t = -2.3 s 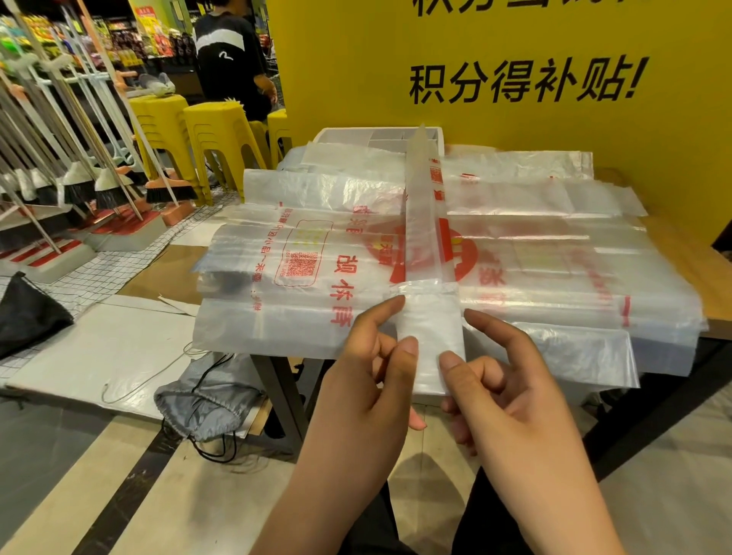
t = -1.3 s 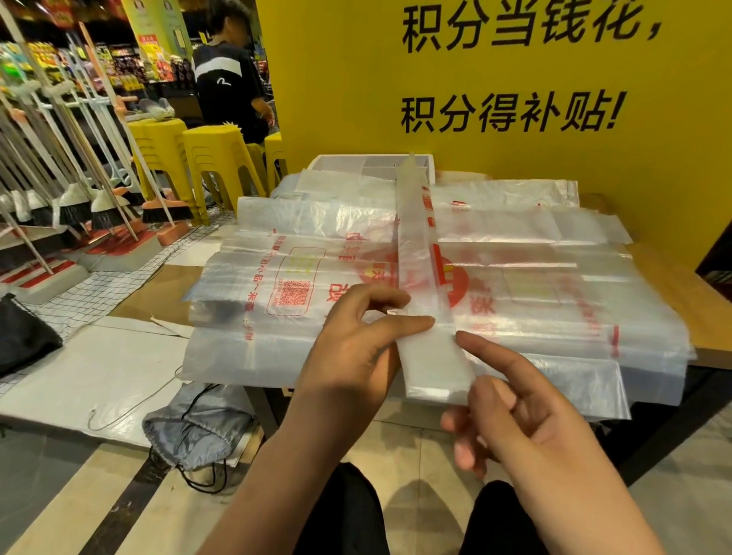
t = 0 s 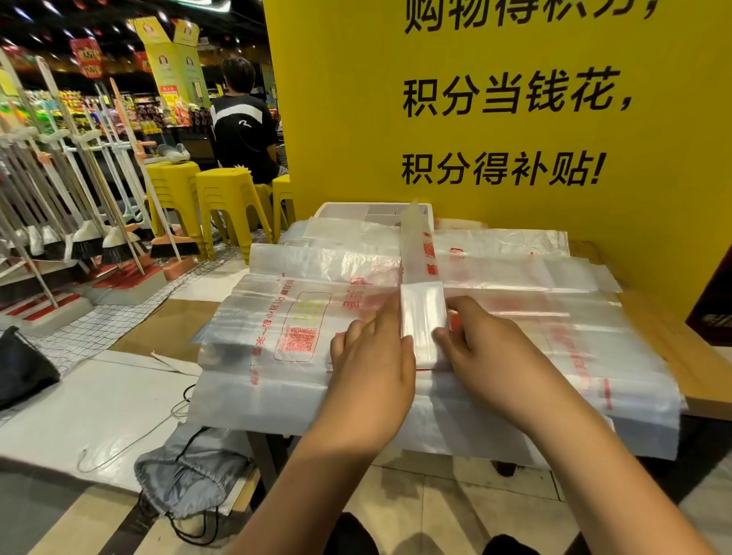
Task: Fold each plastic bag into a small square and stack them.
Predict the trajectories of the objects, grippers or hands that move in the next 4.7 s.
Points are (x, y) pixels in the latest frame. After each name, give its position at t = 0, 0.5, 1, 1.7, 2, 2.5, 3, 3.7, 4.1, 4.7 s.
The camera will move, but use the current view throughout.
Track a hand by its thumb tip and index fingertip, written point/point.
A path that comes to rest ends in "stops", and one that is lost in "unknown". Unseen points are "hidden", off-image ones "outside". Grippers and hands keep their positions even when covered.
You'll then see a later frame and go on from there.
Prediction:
translucent plastic bag with red print: (423, 307) (418, 302) (421, 316) (430, 329) (432, 335) (424, 300) (417, 307) (421, 312) (420, 315) (440, 315)
left hand: (406, 332)/(416, 294) (415, 335)/(418, 318) (427, 361)/(422, 316) (398, 337)/(419, 324) (403, 342)/(426, 328) (416, 318)/(416, 292) (413, 317)/(416, 292) (425, 337)/(422, 303) (425, 347)/(422, 304) (410, 332)/(416, 311)
right hand: (436, 327)/(438, 316) (427, 328)/(424, 300) (435, 364)/(420, 312) (453, 379)/(424, 347) (458, 366)/(421, 346) (421, 317)/(443, 319) (424, 313)/(431, 293) (437, 340)/(424, 297) (430, 351)/(420, 301) (443, 330)/(432, 316)

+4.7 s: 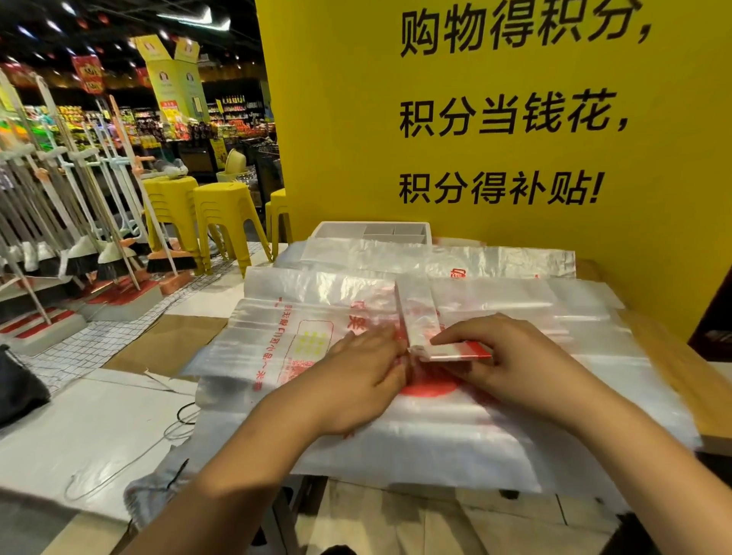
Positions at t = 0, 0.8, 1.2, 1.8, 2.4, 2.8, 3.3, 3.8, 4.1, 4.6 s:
translucent plastic bag with red print: (440, 346) (450, 327) (444, 325) (439, 345) (443, 361) (453, 370) (461, 337) (445, 334) (444, 340) (436, 345)
left hand: (410, 364)/(415, 339) (437, 348)/(433, 348) (431, 342)/(426, 297) (434, 344)/(433, 333) (440, 374)/(440, 332) (442, 401)/(446, 339) (440, 347)/(440, 339) (430, 333)/(432, 306) (433, 332)/(439, 322) (424, 332)/(431, 318)
right hand: (444, 362)/(432, 348) (442, 349)/(452, 360) (440, 339)/(459, 287) (449, 353)/(436, 315) (458, 386)/(439, 334) (462, 411)/(449, 343) (464, 344)/(450, 337) (456, 333)/(465, 319) (453, 338)/(461, 330) (449, 340)/(440, 332)

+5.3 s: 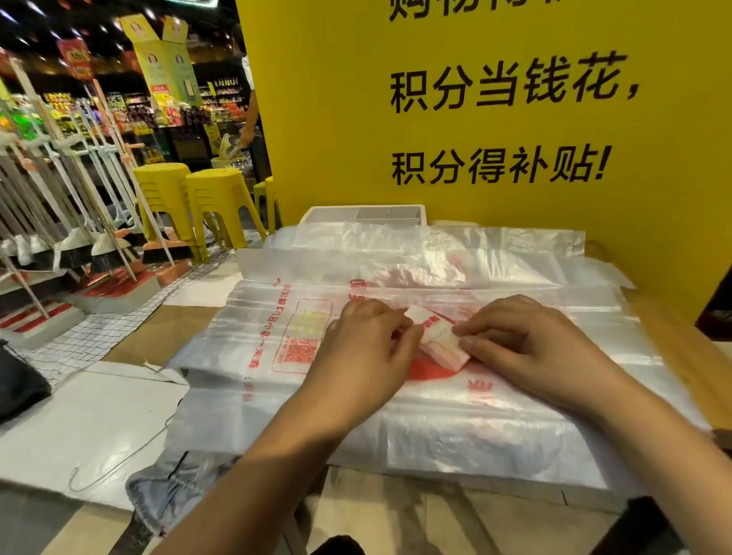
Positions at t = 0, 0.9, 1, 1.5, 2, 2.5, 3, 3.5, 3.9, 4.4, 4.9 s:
translucent plastic bag with red print: (438, 339) (448, 340) (454, 334) (465, 190) (451, 224) (465, 220) stops
translucent plastic bag with red print: (428, 371) (428, 371) (428, 371) (428, 371) (428, 371) (428, 371) (428, 371) (432, 341) (425, 346) (422, 330) (429, 327)
left hand: (423, 323)/(419, 326) (428, 335)/(439, 309) (424, 328)/(429, 314) (448, 340)/(434, 303) (440, 331)/(415, 343) (452, 337)/(432, 296) (450, 340)/(432, 312) (394, 451)/(399, 358) (360, 376)/(377, 366) (290, 339)/(312, 305) (422, 405)/(430, 351)
right hand: (464, 347)/(452, 337) (464, 332)/(470, 327) (476, 319)/(479, 313) (484, 188)/(486, 181) (462, 226)/(477, 224) (480, 184)/(492, 197) (475, 312)/(465, 299) (483, 385)/(472, 327) (482, 405)/(465, 399) (479, 373)/(485, 354) (620, 340)/(585, 328)

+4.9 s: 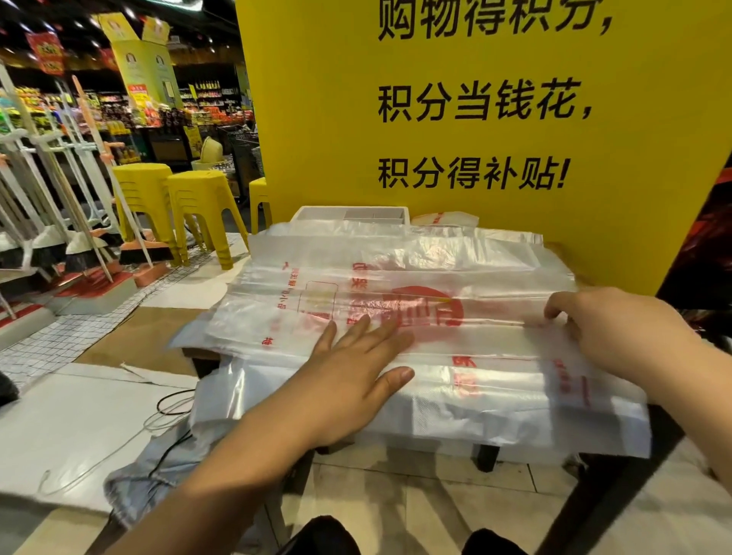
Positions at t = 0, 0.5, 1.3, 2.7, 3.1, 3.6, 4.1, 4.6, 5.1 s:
translucent plastic bag with red print: (412, 315) (414, 312) (411, 319) (395, 314) (420, 324) (418, 320) (411, 298) (397, 307) (403, 312)
left hand: (407, 371)/(414, 328) (399, 357)/(411, 329) (339, 341)/(357, 327) (359, 330)/(359, 299) (371, 334)/(377, 307) (379, 333)/(377, 321) (359, 276)/(361, 274) (366, 300)/(372, 286) (380, 319)/(379, 294)
right hand: (572, 317)/(545, 310) (446, 357)/(428, 325) (470, 356)/(456, 336) (409, 332)/(397, 306) (485, 329)/(475, 304) (470, 345)/(462, 315) (456, 280)/(457, 274) (431, 305)/(415, 289) (430, 311)/(421, 295)

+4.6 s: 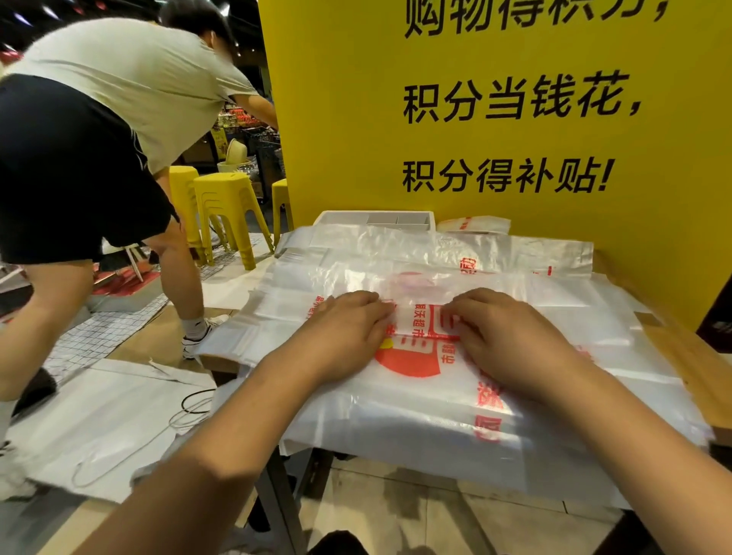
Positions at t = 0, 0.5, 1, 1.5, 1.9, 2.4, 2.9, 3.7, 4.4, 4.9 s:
translucent plastic bag with red print: (421, 319) (428, 324) (449, 325) (434, 319) (447, 321) (441, 303) (421, 325) (448, 328) (453, 296) (490, 325)
left hand: (389, 315)/(395, 298) (404, 336)/(403, 307) (405, 340)/(407, 311) (409, 334)/(406, 305) (418, 329)/(409, 299) (395, 285)/(401, 286) (409, 322)/(411, 298) (367, 326)/(358, 296) (429, 386)/(422, 339) (411, 354)/(413, 310)
right hand: (459, 322)/(442, 302) (458, 329)/(448, 309) (558, 326)/(565, 293) (479, 334)/(464, 307) (480, 336)/(482, 304) (488, 297)/(480, 290) (434, 333)/(427, 301) (545, 346)/(535, 312) (520, 292)/(520, 300) (497, 301)/(491, 314)

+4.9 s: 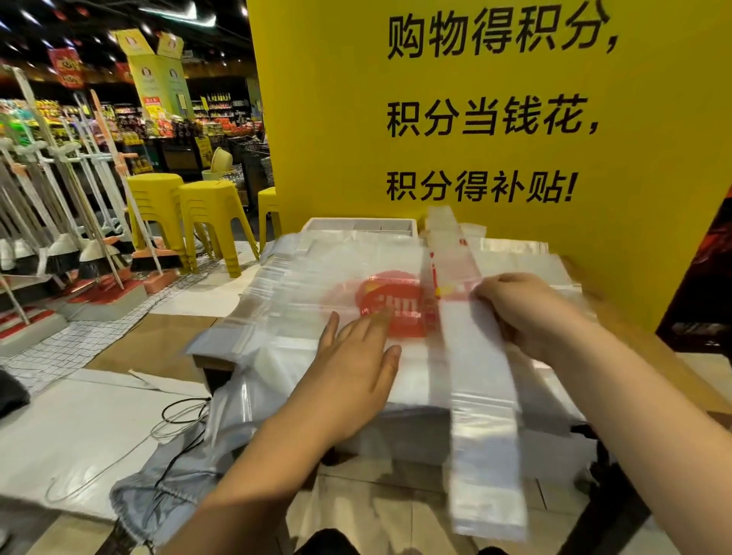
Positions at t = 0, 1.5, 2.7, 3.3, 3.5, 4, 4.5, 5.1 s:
translucent plastic bag with red print: (467, 320) (460, 342) (463, 353) (455, 332) (452, 320) (455, 312) (459, 311) (452, 318)
left hand: (394, 346)/(396, 307) (447, 410)/(437, 399) (457, 471)/(456, 388) (432, 382)/(455, 366) (448, 370)/(454, 364) (442, 356)/(436, 357) (442, 338)/(440, 309) (443, 342)/(433, 328)
right hand: (473, 299)/(467, 311) (490, 427)/(499, 385) (491, 430)/(495, 391) (474, 424)/(476, 366) (476, 382)/(473, 377) (468, 358)/(470, 358) (473, 336)/(483, 293) (468, 338)/(473, 334)

